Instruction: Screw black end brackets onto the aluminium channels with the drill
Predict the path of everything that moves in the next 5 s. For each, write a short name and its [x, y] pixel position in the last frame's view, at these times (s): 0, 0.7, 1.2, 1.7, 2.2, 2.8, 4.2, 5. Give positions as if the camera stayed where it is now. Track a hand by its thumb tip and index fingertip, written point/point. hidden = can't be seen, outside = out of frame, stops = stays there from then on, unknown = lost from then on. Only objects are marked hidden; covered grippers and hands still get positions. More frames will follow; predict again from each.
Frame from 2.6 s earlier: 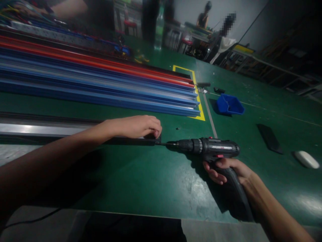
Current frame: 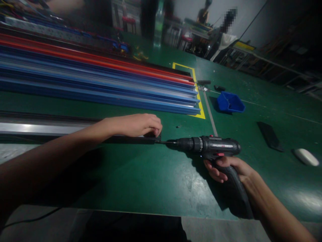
black cordless drill: [215, 147] [215, 147] [215, 148] [216, 148] [221, 147] [246, 135] [207, 130] [203, 139]
left hand: [155, 130]/[155, 138] [155, 130]/[155, 138] [156, 130]/[155, 138] [159, 133]/[161, 134] [166, 126]/[164, 128] [186, 120]/[182, 114] [126, 84]/[124, 106] [141, 111]/[141, 118]
right hand: [217, 163]/[209, 167] [218, 163]/[207, 166] [218, 163]/[209, 167] [219, 163]/[207, 167] [223, 159]/[211, 161] [249, 148]/[236, 138] [210, 149]/[196, 144] [211, 159]/[191, 155]

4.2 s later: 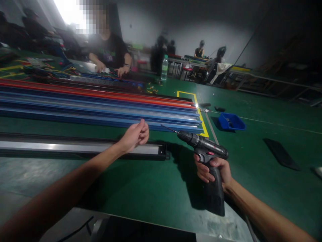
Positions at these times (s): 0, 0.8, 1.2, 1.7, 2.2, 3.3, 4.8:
black cordless drill: [207, 148] [206, 156] [206, 157] [206, 156] [206, 156] [207, 156] [223, 145]
left hand: [147, 117]/[143, 131] [156, 134]/[155, 138] [152, 136]/[158, 136] [153, 138]/[158, 136] [153, 141]/[156, 136] [153, 144]/[154, 142] [161, 166]/[170, 151]
right hand: [211, 164]/[199, 160] [215, 174]/[197, 170] [213, 173]/[196, 170] [214, 173]/[197, 170] [213, 174]/[196, 170] [214, 174]/[197, 170] [229, 160]/[213, 156]

